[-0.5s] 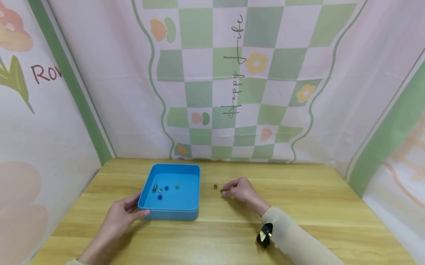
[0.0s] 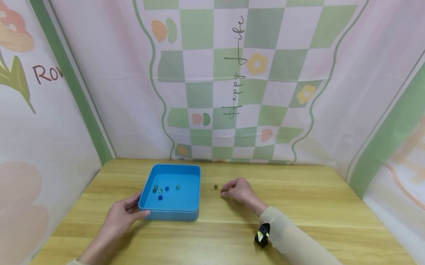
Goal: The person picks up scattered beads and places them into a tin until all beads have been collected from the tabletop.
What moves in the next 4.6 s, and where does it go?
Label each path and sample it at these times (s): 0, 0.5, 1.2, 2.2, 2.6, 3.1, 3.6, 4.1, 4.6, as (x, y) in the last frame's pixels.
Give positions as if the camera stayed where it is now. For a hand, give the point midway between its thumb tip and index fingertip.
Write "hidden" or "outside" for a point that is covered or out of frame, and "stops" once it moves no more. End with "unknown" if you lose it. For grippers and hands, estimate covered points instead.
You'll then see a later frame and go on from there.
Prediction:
right hand: (230, 193) (230, 193) (232, 192) (227, 186) (222, 183) (214, 180) (206, 179) (199, 178) (193, 179)

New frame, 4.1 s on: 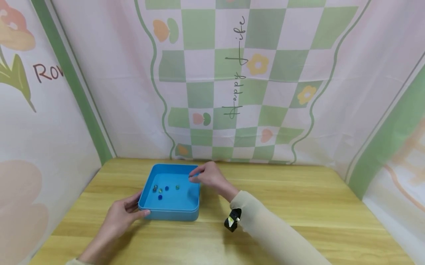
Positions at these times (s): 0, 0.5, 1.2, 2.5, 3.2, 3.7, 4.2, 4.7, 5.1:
right hand: (199, 178) (193, 178) (184, 178) (179, 184) (193, 178) (208, 177) (219, 180) (225, 183) (225, 185)

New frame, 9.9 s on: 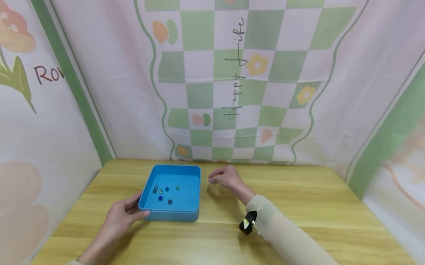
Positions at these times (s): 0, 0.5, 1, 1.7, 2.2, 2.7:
right hand: (218, 179) (210, 175) (203, 172) (194, 173) (188, 171) (183, 172)

